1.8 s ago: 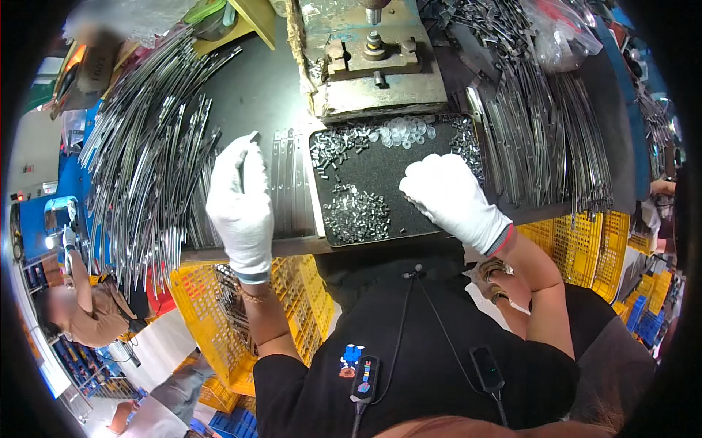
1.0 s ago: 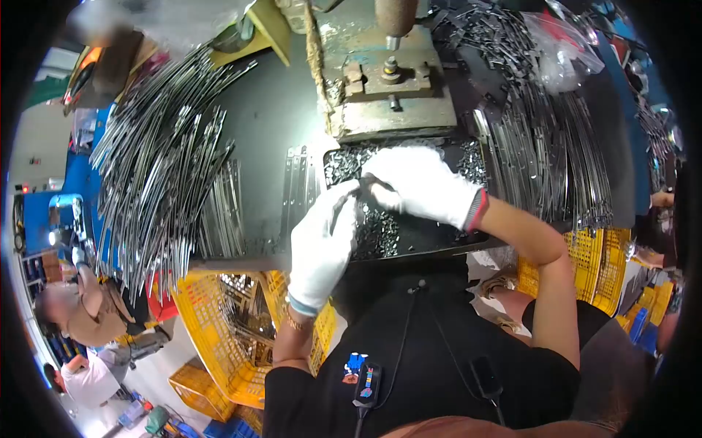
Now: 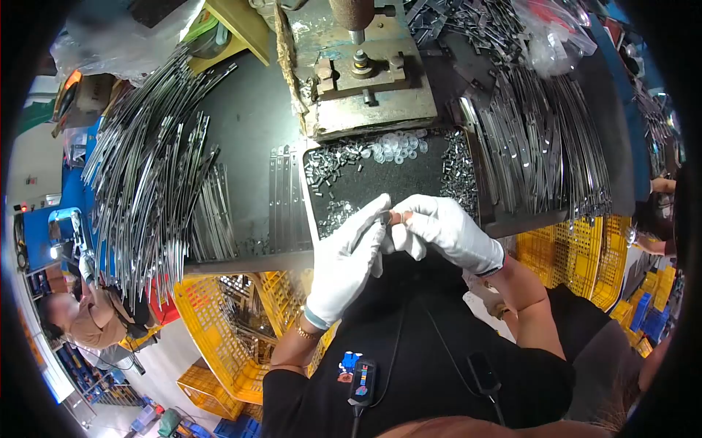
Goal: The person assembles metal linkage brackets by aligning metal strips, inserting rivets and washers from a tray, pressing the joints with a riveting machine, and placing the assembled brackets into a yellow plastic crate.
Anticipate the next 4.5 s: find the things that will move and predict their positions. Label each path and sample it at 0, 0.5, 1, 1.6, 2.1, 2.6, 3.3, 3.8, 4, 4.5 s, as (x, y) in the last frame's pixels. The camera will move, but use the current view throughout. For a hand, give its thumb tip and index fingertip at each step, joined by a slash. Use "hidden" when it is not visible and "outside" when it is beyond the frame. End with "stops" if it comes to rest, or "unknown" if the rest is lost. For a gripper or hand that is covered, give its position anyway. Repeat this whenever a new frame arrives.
long flat metal strip: hidden hidden (376, 255) (376, 248) (382, 244) (322, 181) (298, 158) (374, 161) (387, 155) (416, 166)
metal corner bracket with short arm: hidden hidden (472, 53) (472, 60) (458, 192) (427, 114) (423, 75) (469, 88) (471, 75) (498, 100)
clear plastic washer: hidden (406, 161) (402, 197) (399, 177) hidden hidden hidden hidden hidden hidden
left hand: (382, 227)/(381, 199) (372, 205)/(376, 197) (403, 200)/(405, 194) (395, 178)/(402, 182) (409, 164)/(412, 162) (371, 85)/(372, 92) (288, 127)/(310, 97) (366, 184)/(374, 182) (392, 179)/(398, 180) (404, 182)/(406, 175)
right hand: (401, 220)/(392, 224) (414, 170)/(414, 159) (410, 205)/(407, 194) (476, 77)/(486, 73) (444, 165)/(433, 154) (404, 77)/(389, 74) (382, 39)/(371, 40) (448, 166)/(448, 163) (448, 181)/(448, 177) (451, 174)/(454, 170)

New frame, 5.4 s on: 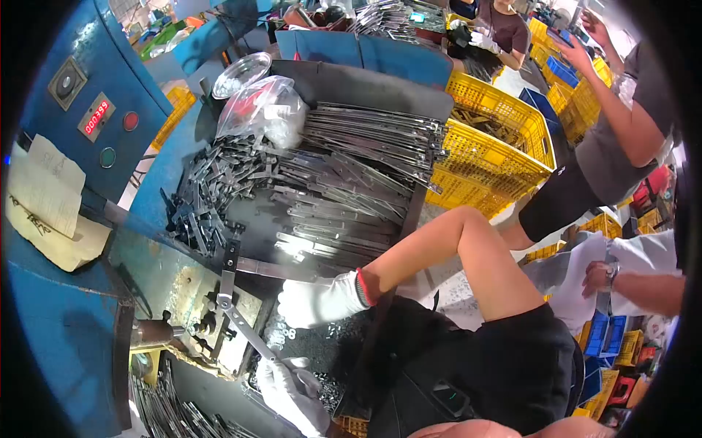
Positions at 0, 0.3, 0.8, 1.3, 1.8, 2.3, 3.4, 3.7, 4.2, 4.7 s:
long flat metal strip: (267, 353) (279, 347) (286, 352) (294, 351) (287, 347) stops
metal corner bracket with short arm: (250, 266) (268, 263) (283, 279) (289, 276) (290, 267) (280, 261) stops
left hand: (271, 365)/(269, 350) (287, 360)/(281, 341) (296, 363)/(287, 347) (298, 359)/(288, 343) (294, 358)/(283, 342) (290, 362)/(279, 346) unknown
right hand: (302, 314)/(302, 312) (297, 353)/(287, 355) (309, 361)/(292, 359) (309, 356)/(307, 362) (298, 356)/(302, 362) (289, 352)/(302, 360) (293, 351)/(292, 356) stops

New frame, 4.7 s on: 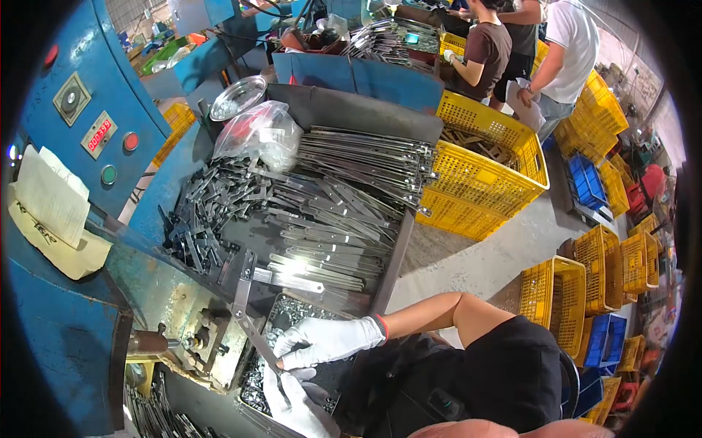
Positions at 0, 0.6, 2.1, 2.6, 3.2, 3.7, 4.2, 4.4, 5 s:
long flat metal strip: (274, 365) (273, 365) (275, 364) (273, 370) (246, 404) (259, 394) (260, 391) (252, 398) (262, 397)
metal corner bracket with short arm: (270, 277) (268, 276) (267, 275) (263, 283) (208, 327) (223, 325) (224, 322) (210, 324) (231, 318)
left hand: (282, 376)/(274, 361) (280, 374)/(290, 364) (285, 375)/(289, 364) (280, 383)/(275, 370) (250, 414)/(251, 403) (260, 403)/(262, 394) (262, 400)/(265, 391) (253, 407)/(255, 399) (262, 405)/(261, 397)
right hand: (282, 367)/(284, 371) (280, 368)/(288, 375) (282, 366)/(282, 375) (288, 372)/(290, 370) (288, 356)/(280, 353) (287, 356)/(275, 353) (289, 367)/(283, 364) (285, 353)/(276, 353) (356, 342)/(352, 339)

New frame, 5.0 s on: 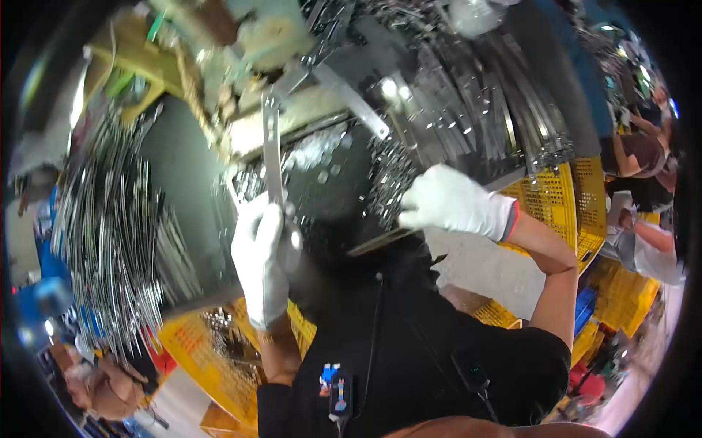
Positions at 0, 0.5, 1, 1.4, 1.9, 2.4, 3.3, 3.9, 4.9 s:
long flat metal strip: (276, 197) (281, 185) (293, 186) (324, 174) (335, 175) (297, 176) (304, 159) (295, 141) (237, 66)
metal corner bracket with short arm: (335, 84) (333, 84) (346, 84) (380, 81) (397, 93) (342, 83) (368, 55) (376, 66) hidden
medium flat metal strip: hidden hidden hidden hidden hidden (445, 112) (388, 168) (345, 169) (317, 86)
left hand: (270, 207)/(274, 197) (280, 197)/(280, 188) (288, 200)/(294, 195) (323, 200)/(321, 189) (334, 199)/(337, 191) (295, 201)/(308, 194) (295, 169)/(312, 174) (283, 155)/(293, 157) (230, 78)/(250, 86)
right hand: (418, 221)/(417, 215) (361, 223)/(366, 216) (343, 221)/(347, 216) (337, 203)/(343, 185) (360, 206)/(355, 195) (441, 130)/(451, 128) (410, 185)/(387, 153) (385, 202)/(346, 172) (362, 117)/(318, 82)

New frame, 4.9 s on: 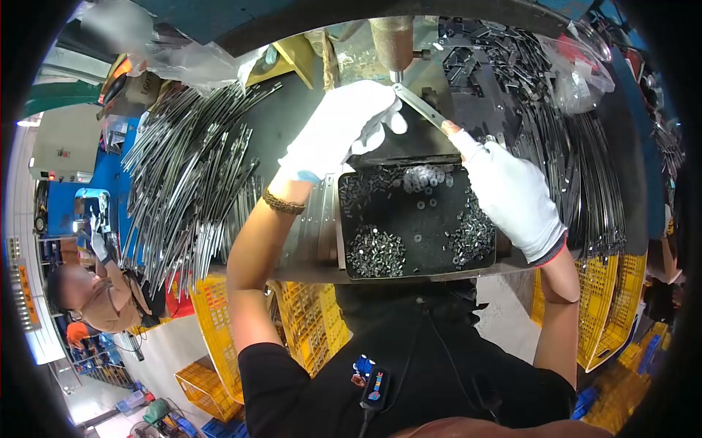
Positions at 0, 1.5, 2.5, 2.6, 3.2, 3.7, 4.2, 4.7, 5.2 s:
long flat metal strip: (395, 88) (441, 168) (324, 140) (311, 145) (406, 169) (407, 160) (388, 56) (383, 55) (385, 103)
metal corner bracket with short arm: hidden (503, 263) (453, 189) (435, 168) (467, 197) (465, 202) (437, 91) (432, 89) (409, 127)
medium flat metal strip: (452, 131) (408, 230) (335, 205) (325, 207) (409, 226) (404, 224) (389, 134) (385, 136) (386, 192)
left hand: (388, 96)/(399, 109) (411, 225)/(416, 202) (329, 210)/(338, 192) (325, 212)/(328, 192) (402, 233)/(404, 216) (401, 223)/(408, 210) (393, 113)/(406, 110) (390, 130)/(403, 107) (409, 124)/(422, 121)
right hand: (479, 170)/(455, 129) (450, 205)/(444, 197) (425, 221)/(424, 215) (424, 266)/(421, 258) (431, 240)/(422, 222) (446, 216)/(422, 203) (434, 109)/(420, 93) (438, 110)/(422, 92) (436, 154)/(426, 134)

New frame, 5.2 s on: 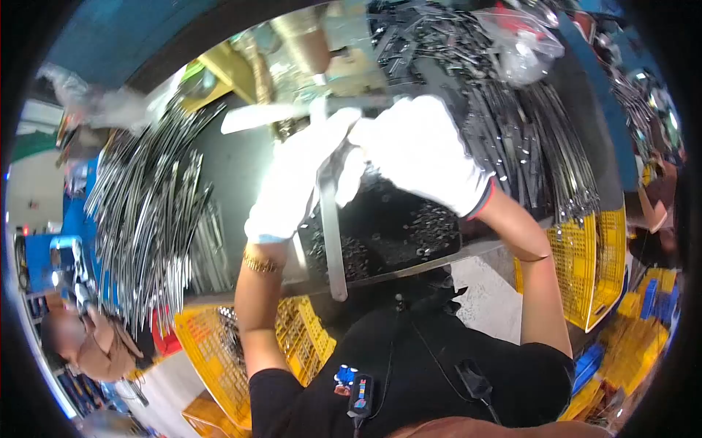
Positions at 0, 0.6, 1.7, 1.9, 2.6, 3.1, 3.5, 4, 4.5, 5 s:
long flat metal strip: (313, 107) (249, 176) (236, 165) (235, 166) (198, 178) (176, 220) (180, 242) (224, 286) (223, 237) (321, 227)
metal corner bracket with short arm: (341, 127) (322, 179) (276, 169) (290, 164) (264, 177) (244, 194) (238, 203) (262, 240) (227, 298) (304, 309)
medium flat metal strip: (328, 197) (283, 251) (279, 261) (290, 254) (262, 260) (232, 263) (245, 271) (291, 287) (154, 285) (244, 262)
long metal channel rail: hidden (560, 155) (579, 127) (511, 130) (379, 211) (360, 208) (334, 205) (255, 207) (278, 301) (343, 306)
left hand: (336, 124)/(354, 118) (265, 195)/(289, 179) (228, 192)/(254, 161) (259, 200)/(257, 158) (237, 213)/(241, 179) (204, 226)/(227, 203) (211, 237)/(230, 213) (273, 308)/(290, 273) (180, 276)/(186, 270) (256, 263)/(271, 259)
right hand: (374, 150)/(361, 131) (549, 157)/(552, 155) (572, 154)/(569, 147) (545, 183)/(537, 166) (450, 250)/(441, 243) (435, 241)/(433, 244) (406, 244)/(411, 258) (334, 234)/(348, 249) (364, 250)/(365, 243) (375, 247)/(372, 244)

